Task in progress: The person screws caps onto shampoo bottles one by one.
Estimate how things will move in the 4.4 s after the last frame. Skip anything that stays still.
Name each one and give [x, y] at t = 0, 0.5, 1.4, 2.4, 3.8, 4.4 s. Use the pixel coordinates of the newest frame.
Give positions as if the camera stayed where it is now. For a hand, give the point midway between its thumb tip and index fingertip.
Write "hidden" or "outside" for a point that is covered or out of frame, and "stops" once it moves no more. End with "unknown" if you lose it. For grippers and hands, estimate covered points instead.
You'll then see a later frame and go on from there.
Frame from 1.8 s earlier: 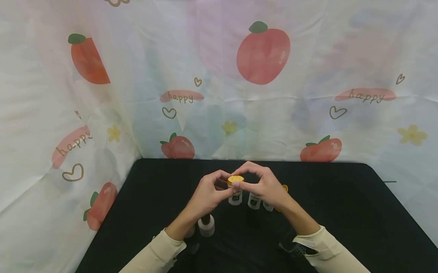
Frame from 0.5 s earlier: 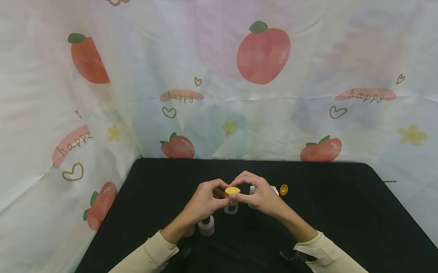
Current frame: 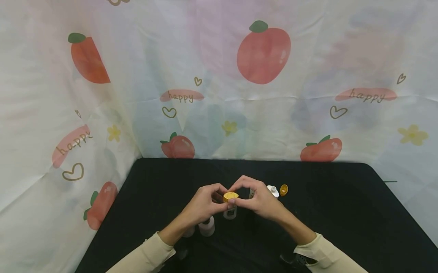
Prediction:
white shampoo bottle with gold cap: [230, 207] [228, 210] [228, 215] stops
left hand: [240, 200] [238, 203] [236, 210] [235, 212] [247, 201] [254, 188]
right hand: [238, 196] [235, 198] [234, 205] [234, 208] [253, 191] [272, 181]

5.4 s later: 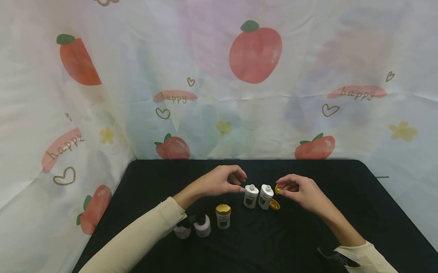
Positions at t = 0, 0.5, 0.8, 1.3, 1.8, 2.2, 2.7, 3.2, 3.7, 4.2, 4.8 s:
white shampoo bottle: [250, 197] [250, 197] [250, 197] [250, 197] [252, 196] [251, 195] [252, 193] [249, 188] [242, 179] [233, 175] [223, 180]
gold bottle cap: [274, 205] [274, 205] [274, 205] [275, 205] [274, 204] [274, 204] [274, 204] [275, 203] [278, 200] [279, 195] [281, 186]
left hand: [253, 185] [254, 183] [255, 183] [257, 187] [258, 190] [258, 192] [259, 191] [256, 184] [249, 174] [238, 170] [230, 171]
right hand: [286, 188] [287, 197] [286, 202] [284, 204] [282, 206] [283, 202] [282, 203] [280, 203] [284, 201] [285, 195] [286, 186]

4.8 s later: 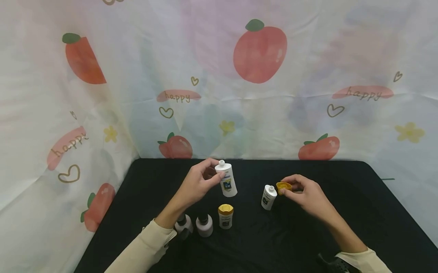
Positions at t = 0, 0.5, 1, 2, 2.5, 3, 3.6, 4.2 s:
white shampoo bottle: [227, 180] [226, 182] [224, 180] [223, 179] [226, 182] [232, 185] [235, 184] [237, 186]
gold bottle cap: [284, 187] [278, 178] [272, 175] [265, 171] [259, 166] [254, 164] [247, 160] [241, 163]
left hand: [233, 171] [233, 171] [232, 169] [232, 175] [235, 181] [240, 183] [243, 181] [246, 183]
right hand: [289, 186] [283, 178] [277, 176] [269, 171] [265, 167] [259, 165] [254, 161] [250, 164]

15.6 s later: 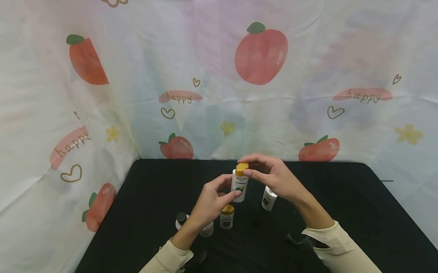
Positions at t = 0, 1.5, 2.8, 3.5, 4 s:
gold bottle cap: [242, 169] [241, 170] [242, 170] [243, 173] [244, 180]
right hand: [250, 168] [249, 171] [248, 170] [249, 175] [251, 180]

